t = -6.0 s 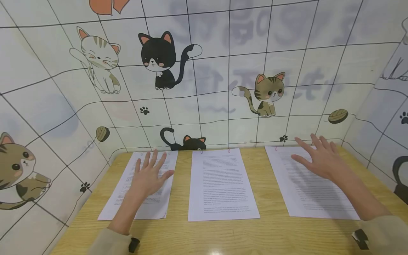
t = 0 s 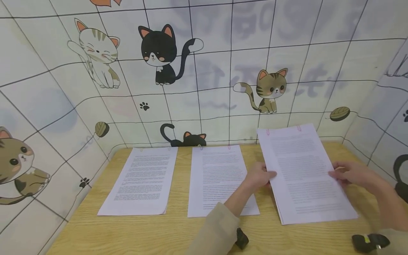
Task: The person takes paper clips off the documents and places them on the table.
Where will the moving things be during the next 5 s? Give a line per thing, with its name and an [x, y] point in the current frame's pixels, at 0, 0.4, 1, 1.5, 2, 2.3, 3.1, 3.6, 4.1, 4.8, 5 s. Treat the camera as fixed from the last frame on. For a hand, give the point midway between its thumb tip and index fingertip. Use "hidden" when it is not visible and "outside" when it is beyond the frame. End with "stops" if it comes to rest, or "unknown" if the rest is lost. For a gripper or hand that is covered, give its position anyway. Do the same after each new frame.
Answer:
white printed document: [303, 174] [296, 168] [283, 162] [263, 160] [242, 164] [240, 171] [236, 177] [236, 183] [238, 189] stops
pink paper clip: [268, 132] [264, 123] [251, 116] [232, 112] [218, 116] [217, 120] [208, 134] [203, 145] [197, 154] [197, 156] [189, 151]
pink paper clip: [299, 128] [295, 120] [290, 111] [274, 106] [261, 112] [262, 119] [258, 127] [253, 132] [245, 139] [246, 139] [249, 136]
left hand: [279, 174] [270, 169] [254, 165] [233, 165] [215, 170] [212, 173] [206, 159] [200, 150] [200, 154] [198, 153] [190, 148]

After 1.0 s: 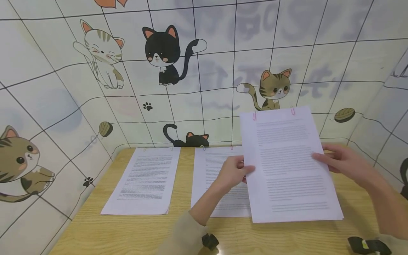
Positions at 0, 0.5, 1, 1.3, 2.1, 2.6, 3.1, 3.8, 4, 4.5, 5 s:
white printed document: [287, 164] [267, 161] [245, 165] [243, 172] [239, 178] [239, 183] [240, 190] [242, 191] [243, 190] [246, 185] [250, 180]
pink paper clip: [254, 116] [235, 113] [220, 117] [220, 120] [211, 134] [205, 145] [199, 155] [199, 156] [192, 151] [189, 151] [187, 159]
pink paper clip: [293, 111] [278, 106] [265, 113] [266, 119] [261, 128] [256, 133] [248, 140] [249, 140] [252, 137] [256, 133] [263, 129]
left hand: [257, 166] [236, 165] [217, 170] [215, 174] [209, 159] [203, 151] [203, 154] [201, 153] [193, 148] [191, 146] [190, 154]
right hand: [314, 154] [296, 153] [276, 157] [272, 158] [268, 164] [267, 167] [263, 171] [266, 169] [269, 168] [272, 165] [277, 162]

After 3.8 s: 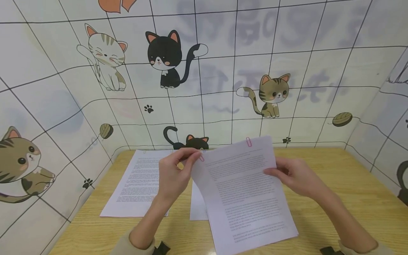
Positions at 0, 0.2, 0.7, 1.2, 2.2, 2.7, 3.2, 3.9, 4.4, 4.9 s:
white printed document: [242, 193] [243, 191] [246, 187] [250, 182] [249, 184] [250, 184] [250, 184] [248, 185] [245, 187] [244, 188]
pink paper clip: [201, 157] [193, 152] [190, 152] [188, 161] [186, 183] [186, 189] [186, 195] stops
pink paper clip: [249, 142] [252, 139] [256, 135] [263, 131] [260, 132] [259, 132] [260, 132] [258, 133] [255, 136] [253, 139]
left hand: [202, 154] [194, 149] [192, 148] [191, 155] [190, 179] [189, 188] [189, 193] [189, 184] [189, 170] [193, 155]
right hand: [266, 171] [269, 170] [272, 167] [277, 164] [274, 165] [274, 165] [274, 165] [272, 166] [270, 168] [267, 169]

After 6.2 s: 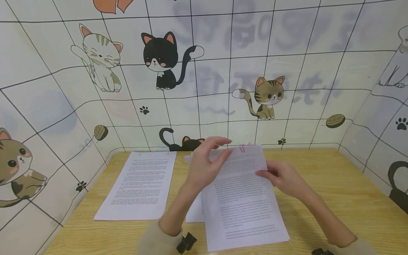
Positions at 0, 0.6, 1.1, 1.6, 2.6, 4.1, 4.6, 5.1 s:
pink paper clip: [242, 148] [240, 153] [240, 155] [236, 149] [215, 155] [178, 182] [178, 191] [177, 196]
left hand: [234, 147] [243, 152] [242, 152] [238, 146] [218, 154] [183, 178] [181, 189] [180, 194]

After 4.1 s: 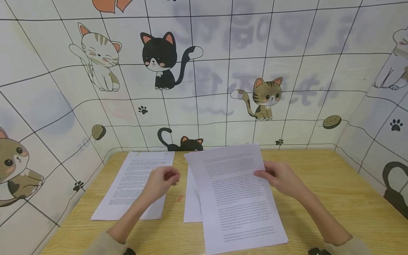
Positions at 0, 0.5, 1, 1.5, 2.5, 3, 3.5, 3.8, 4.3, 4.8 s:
white printed document: [235, 196] [235, 197] [235, 197] [235, 196] [234, 192] [235, 187] [237, 182] [237, 178] [245, 169] [258, 165]
pink paper clip: [177, 182] [177, 191] [176, 196] stops
left hand: [182, 178] [179, 189] [179, 193] [178, 194] [190, 177] [200, 173] [208, 177] [208, 173] [215, 165] [229, 168]
right hand: [255, 173] [255, 174] [256, 174] [256, 174] [257, 171] [259, 167] [263, 162] [265, 160] [274, 163] [288, 163]

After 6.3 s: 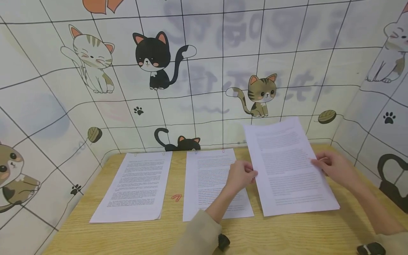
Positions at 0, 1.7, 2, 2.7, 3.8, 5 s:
white printed document: [288, 167] [297, 179] stops
left hand: [259, 173] [270, 182] [268, 178] [265, 177] [239, 172] [193, 170]
right hand: [315, 161] [328, 171] unknown

